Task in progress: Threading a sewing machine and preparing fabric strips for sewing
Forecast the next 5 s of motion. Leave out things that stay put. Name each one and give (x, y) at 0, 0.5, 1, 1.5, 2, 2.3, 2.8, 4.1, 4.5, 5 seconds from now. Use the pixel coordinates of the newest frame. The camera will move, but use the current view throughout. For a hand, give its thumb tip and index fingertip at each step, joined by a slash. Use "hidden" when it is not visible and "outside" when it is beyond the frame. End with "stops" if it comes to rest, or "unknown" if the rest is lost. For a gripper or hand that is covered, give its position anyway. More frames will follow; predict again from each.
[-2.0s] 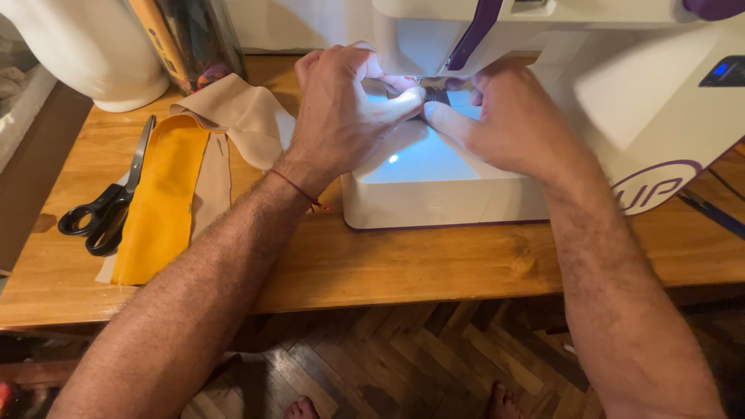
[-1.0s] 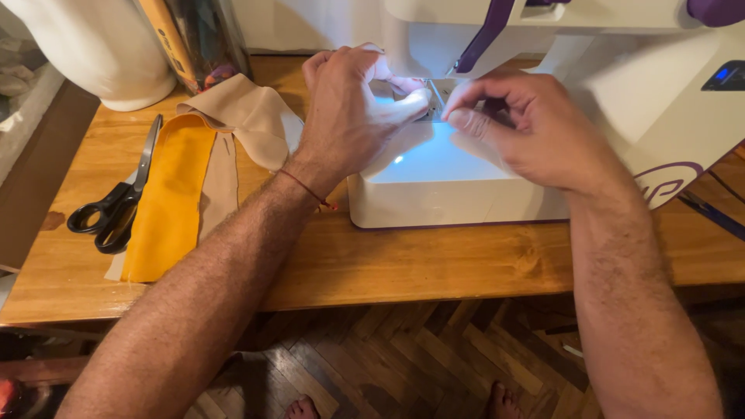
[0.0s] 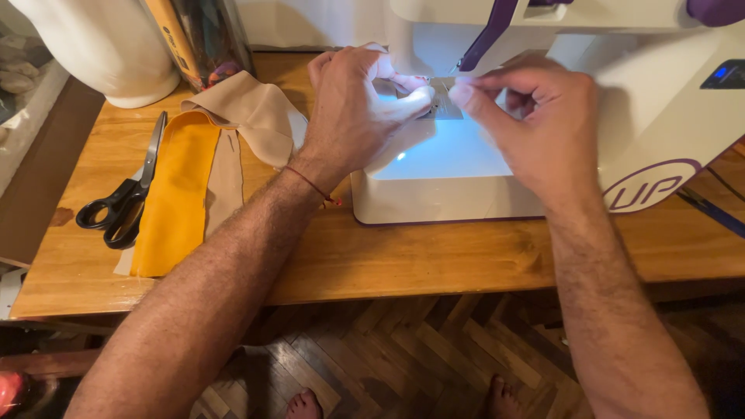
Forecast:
thin white sewing thread: (445, 79) (437, 74) (445, 79) (596, 273) hidden hidden hidden hidden hidden hidden
left hand: (420, 89)/(379, 102) (436, 99)/(418, 87) (434, 94)/(419, 87) (421, 85)/(384, 104) (435, 85)/(405, 100) (429, 87)/(398, 94) (402, 74)/(400, 101) (416, 88)/(403, 95) (403, 96)/(419, 101) (416, 99)/(422, 86)
right hand: (457, 88)/(469, 83) (439, 80)/(452, 75) (503, 123)/(507, 124) outside (484, 182)/(474, 162) (440, 98)/(439, 89) (421, 93)/(444, 74) (451, 88)/(469, 70) (443, 86)/(462, 82) (445, 86)/(465, 80)

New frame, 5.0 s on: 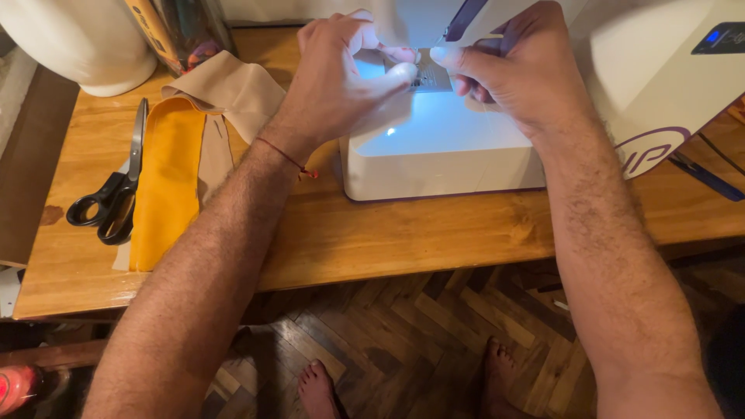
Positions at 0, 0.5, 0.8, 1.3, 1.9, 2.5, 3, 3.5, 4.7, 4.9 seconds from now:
left hand: (405, 75)/(410, 60) (410, 61)/(398, 73) (405, 56)/(370, 64) (409, 58)/(396, 75) (416, 67)/(399, 83) (407, 66)/(381, 90) (411, 59)/(396, 62) (406, 61)/(395, 66) (416, 57)/(392, 69) (418, 55)/(362, 69)
right hand: (435, 60)/(455, 52) (456, 52)/(451, 65) (442, 56)/(460, 56) (433, 56)/(461, 63) (430, 59)/(456, 62) (427, 58)/(453, 62) (429, 58)/(451, 60) (432, 57)/(456, 63) (432, 58)/(455, 60) (414, 66)/(442, 50)

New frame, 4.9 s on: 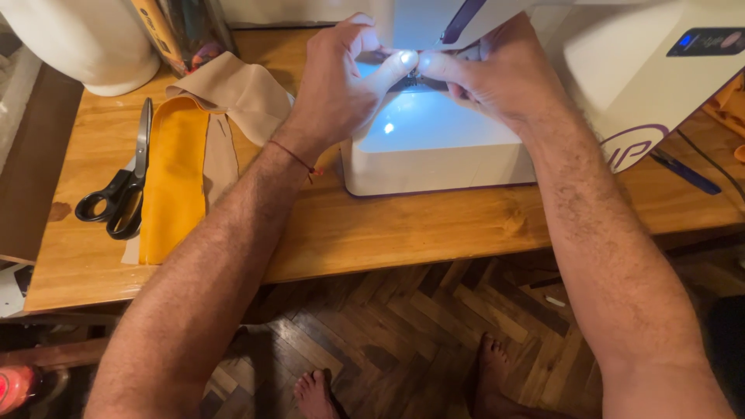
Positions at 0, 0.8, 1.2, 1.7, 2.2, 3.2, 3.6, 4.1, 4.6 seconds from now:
left hand: (414, 56)/(361, 69) (405, 82)/(411, 82) (407, 74)/(415, 78) (417, 72)/(408, 65) (409, 71)/(415, 70) (416, 61)/(410, 58) (416, 60)/(410, 62) (409, 64)/(404, 63) (406, 68)/(409, 70)
right hand: (411, 66)/(437, 52) (408, 67)/(431, 72) (410, 61)/(433, 47) (399, 67)/(440, 53) (411, 58)/(443, 49) (438, 60)/(460, 48) (431, 57)/(457, 37) (431, 57)/(459, 48) (431, 56)/(461, 45)

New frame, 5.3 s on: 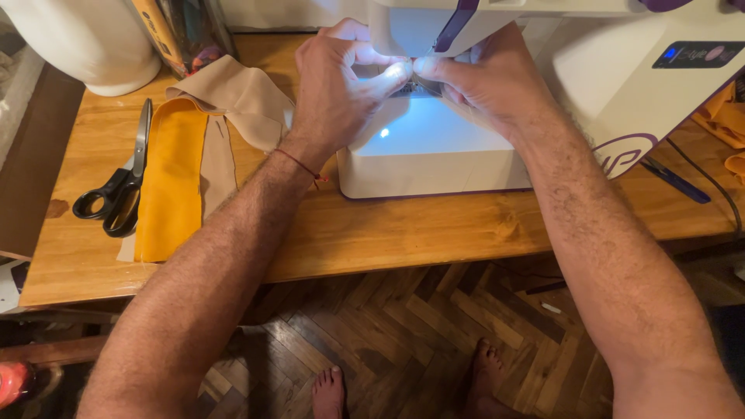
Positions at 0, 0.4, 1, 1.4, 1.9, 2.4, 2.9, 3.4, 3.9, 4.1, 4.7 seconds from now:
left hand: (407, 68)/(407, 63) (409, 70)/(408, 66) (408, 66)/(392, 85) (392, 76)/(398, 74) (400, 73)/(399, 85) (408, 77)/(397, 74) (411, 67)/(390, 74) (390, 71)/(383, 78) (408, 66)/(380, 75) (403, 69)/(400, 72) (393, 77)/(396, 94)
right hand: (414, 72)/(439, 58) (427, 66)/(447, 61) (409, 76)/(435, 50) (404, 76)/(421, 53) (405, 71)/(431, 57) (400, 69)/(446, 50) (410, 79)/(424, 65) (399, 81)/(418, 72) (412, 83)/(431, 65) (429, 77)/(445, 56) (404, 70)/(429, 49)

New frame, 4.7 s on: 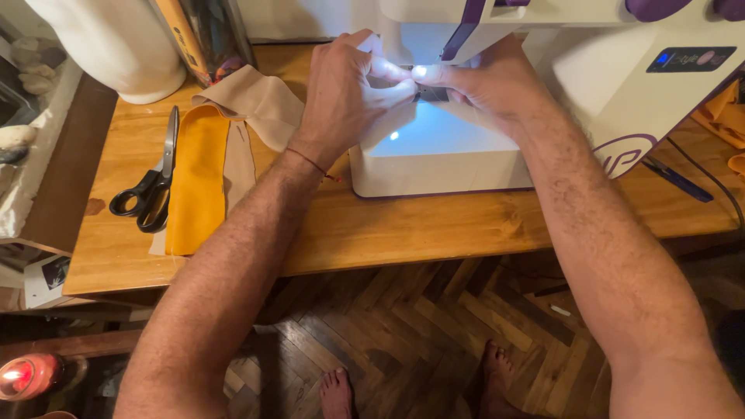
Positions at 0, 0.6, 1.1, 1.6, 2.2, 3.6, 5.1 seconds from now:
left hand: (403, 83)/(405, 100) (416, 74)/(397, 84) (421, 78)/(421, 77) (425, 91)/(418, 101) (372, 69)/(365, 82) outside outside
right hand: (413, 77)/(437, 58) (411, 88)/(425, 75) (435, 74)/(455, 66) (431, 77)/(452, 71) (446, 72)/(458, 73) (507, 415)/(497, 380) outside

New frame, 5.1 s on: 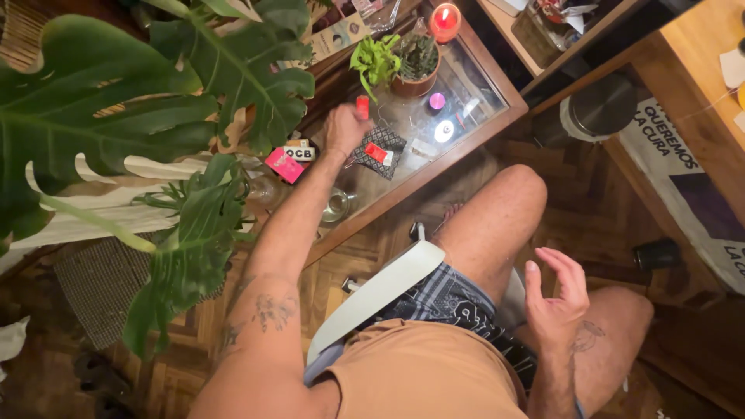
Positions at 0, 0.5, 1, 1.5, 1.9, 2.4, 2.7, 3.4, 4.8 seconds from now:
small red needle packet: (362, 107) (370, 103) (389, 166) (346, 142) stops
small red needle packet: (376, 152) (376, 152) (376, 152) (376, 152) (377, 155) (383, 147) (404, 136) (417, 132) (406, 162)
left hand: (370, 123)/(365, 119) (364, 97)/(362, 95) (383, 154)/(389, 151) (342, 138)/(343, 120) (343, 225)/(344, 221) (336, 229)/(336, 226) (326, 223)/(324, 219) (372, 210)/(372, 202) (420, 224)/(416, 211)
right hand: (531, 261)/(537, 249) (487, 204)/(495, 185) (425, 193)/(428, 185) (433, 156)/(436, 147) (381, 159)/(384, 149) (382, 151)/(385, 149) (402, 140)/(402, 138) (418, 132)/(418, 130) (422, 201)/(418, 192)

